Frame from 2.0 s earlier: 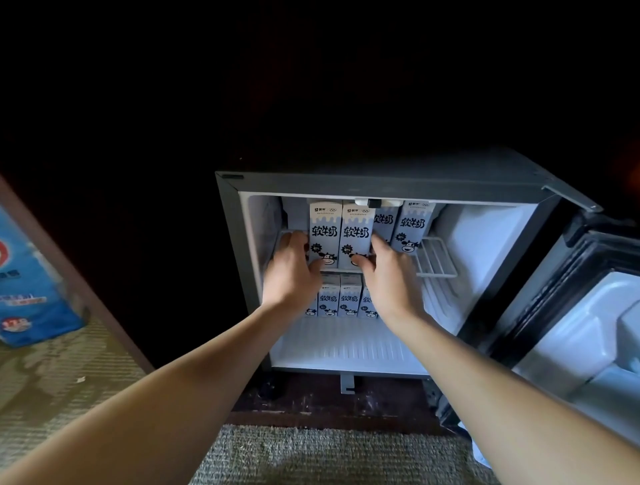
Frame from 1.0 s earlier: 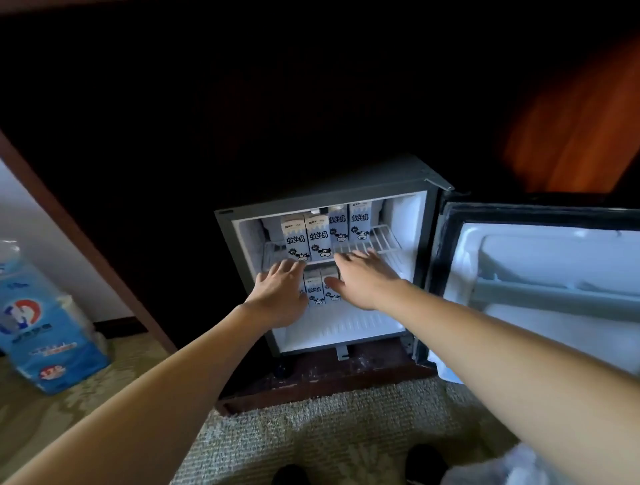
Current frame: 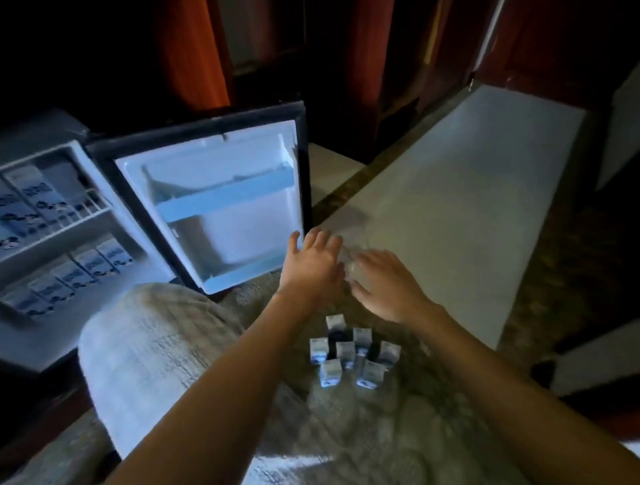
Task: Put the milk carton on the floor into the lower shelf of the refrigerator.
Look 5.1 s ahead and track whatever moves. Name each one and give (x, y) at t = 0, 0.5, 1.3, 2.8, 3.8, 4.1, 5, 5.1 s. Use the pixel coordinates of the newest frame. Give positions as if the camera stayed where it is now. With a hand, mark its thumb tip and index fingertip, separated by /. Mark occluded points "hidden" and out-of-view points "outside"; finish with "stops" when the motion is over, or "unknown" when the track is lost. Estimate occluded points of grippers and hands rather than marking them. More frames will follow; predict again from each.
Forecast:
blue and white milk carton: (371, 374) (371, 374) (378, 360) (395, 339) (176, 198) (86, 209) (14, 216) (14, 215)
blue and white milk carton: (362, 340) (362, 340) (362, 340) (364, 338) (152, 215) (63, 228) (17, 251) (20, 250)
left hand: (346, 263)/(342, 233) (362, 333)/(363, 315) (363, 361)/(366, 339) (357, 334)/(351, 320) (123, 205)/(109, 197) (22, 219)/(9, 209) outside outside
right hand: (348, 280)/(347, 256) (381, 358)/(380, 341) (380, 373)/(376, 351) (398, 347)/(394, 330) (190, 198)/(190, 191) (106, 210)/(100, 206) (23, 213)/(5, 191) (24, 216)/(8, 188)

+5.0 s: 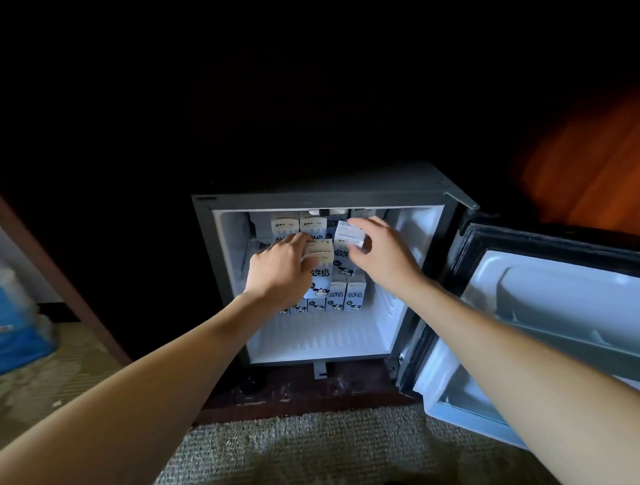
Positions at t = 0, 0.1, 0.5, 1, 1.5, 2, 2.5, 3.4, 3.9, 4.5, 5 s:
blue and white milk carton: (347, 247) (346, 244) (344, 243) (339, 238) stops
blue and white milk carton: (317, 268) (318, 267) (317, 273) (315, 274) (318, 276) (359, 270) (374, 243) (366, 237) stops
left hand: (313, 254)/(311, 234) (313, 252)/(311, 233) (312, 259)/(307, 245) (311, 261)/(306, 251) (315, 262)/(312, 248) (358, 253)/(351, 240) (344, 264)/(343, 258) (331, 275)/(338, 259) (330, 279)/(336, 263) (374, 293)/(371, 271) outside/(637, 372)
right hand: (351, 245)/(349, 219) (348, 247)/(352, 217) (344, 261)/(348, 251) (340, 255)/(342, 248) (349, 259)/(353, 256) (362, 279)/(348, 259) (378, 244)/(378, 234) (370, 250)/(377, 244) (364, 260)/(373, 260) (396, 293)/(392, 266) outside

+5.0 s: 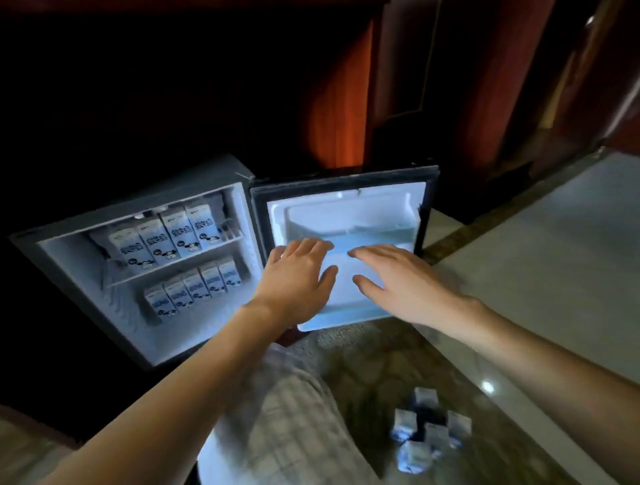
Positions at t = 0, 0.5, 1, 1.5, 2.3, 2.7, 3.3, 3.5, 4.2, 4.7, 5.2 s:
blue and white milk carton: (458, 428) (458, 428) (458, 428) (458, 428) (458, 428) (465, 436) (470, 439) (478, 415) (419, 288) (282, 254) (199, 293)
blue and white milk carton: (436, 439) (436, 439) (436, 439) (444, 449) (452, 418) (442, 419) (451, 410) (460, 395) (359, 272) (228, 253) (167, 307)
left hand: (334, 262)/(331, 240) (438, 372)/(438, 348) (418, 429)/(410, 399) (429, 442)/(423, 416) (449, 420)/(439, 401) (439, 422)/(429, 404) (451, 418)/(441, 400) (462, 397)/(453, 379) (364, 267)/(354, 250) (221, 250)/(217, 233) (162, 303)/(160, 288)
right hand: (352, 273)/(349, 248) (465, 374)/(458, 354) (452, 441)/(443, 422) (451, 458)/(448, 434) (475, 431)/(465, 396) (472, 456)/(466, 419) (474, 448)/(467, 430) (483, 427)/(479, 402) (431, 291)/(420, 270) (297, 254)/(294, 249) (202, 291)/(195, 275)

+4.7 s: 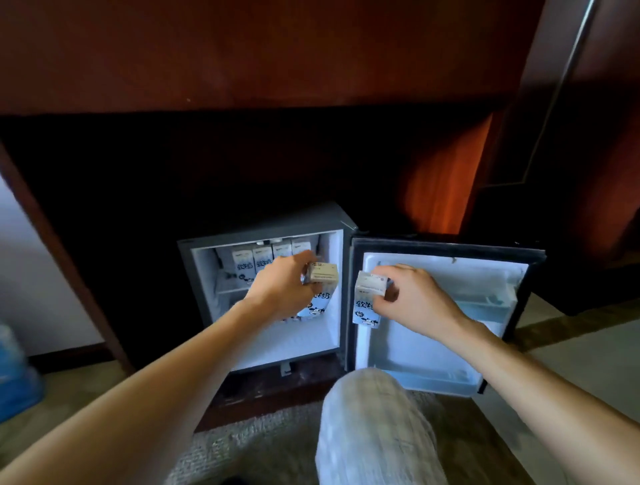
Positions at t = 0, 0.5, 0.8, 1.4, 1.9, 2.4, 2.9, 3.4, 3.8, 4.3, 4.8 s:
blue and white milk carton: (368, 298) (284, 314) (273, 320) (254, 322) (245, 323) stops
blue and white milk carton: (320, 286) (253, 318) (251, 327) (242, 348) (241, 350) (242, 350) (250, 340) (263, 324) (263, 317) stops
left hand: (317, 283)/(316, 268) (252, 314)/(253, 301) (247, 324)/(243, 312) (238, 346)/(236, 335) (236, 346)/(235, 335) (235, 346)/(235, 336) (246, 339)/(244, 327) (245, 340)/(246, 323) (245, 348)/(250, 339) (246, 350)/(255, 345) (242, 345)/(251, 337)
right hand: (381, 301)/(380, 296) (286, 312)/(282, 297) (276, 318)/(271, 303) (255, 318)/(251, 307) (246, 316)/(239, 305) (251, 319)/(241, 304) (254, 328)/(248, 325) (266, 321)/(260, 308) (265, 312)/(260, 299) stops

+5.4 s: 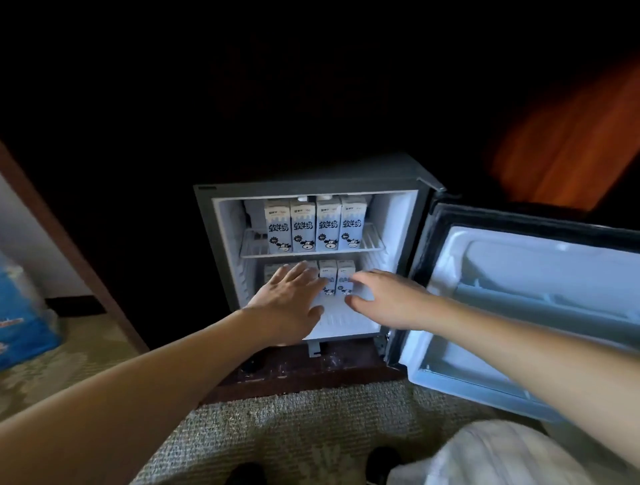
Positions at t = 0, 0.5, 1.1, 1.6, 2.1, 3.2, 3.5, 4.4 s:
blue and white milk carton: hidden outside outside outside outside outside outside (567, 462)
left hand: (326, 302)/(329, 270) (545, 335)/(546, 278) outside outside outside outside outside outside/(612, 463)
right hand: (343, 295)/(349, 279) (585, 358)/(571, 311) outside outside outside outside outside outside

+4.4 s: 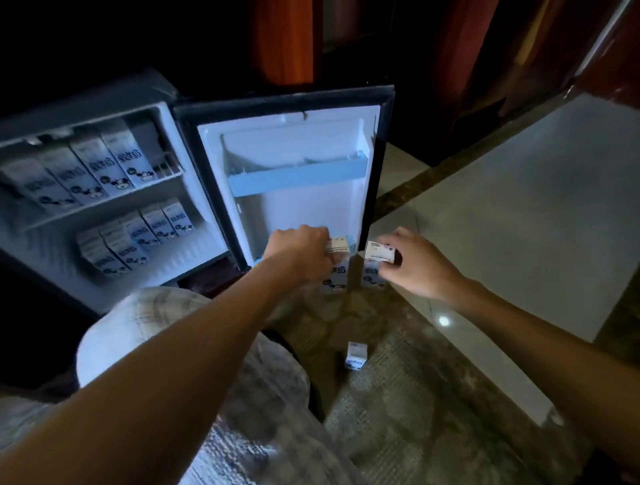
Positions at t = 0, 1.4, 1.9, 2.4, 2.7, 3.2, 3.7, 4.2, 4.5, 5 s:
blue and white milk carton: (377, 264) (125, 229) (120, 228) (109, 227) (106, 227) (98, 217) stops
blue and white milk carton: (336, 264) (122, 261) (132, 257) (136, 258) (131, 263) (144, 248) (163, 229) (159, 227) (158, 226) (154, 225)
left hand: (342, 250)/(324, 246) (105, 245)/(93, 244) (117, 247)/(110, 243) (123, 247)/(114, 245) (118, 252)/(111, 248) (132, 236)/(124, 237) (134, 230)/(134, 215) (135, 243)/(132, 217) stops
right hand: (380, 265)/(373, 245) (146, 228)/(146, 219) (149, 227)/(137, 218) (144, 231)/(131, 222) (144, 229)/(130, 217) (153, 233)/(137, 226) (163, 222)/(155, 212) (161, 220)/(152, 210) (158, 220)/(151, 208) (157, 230)/(151, 210)

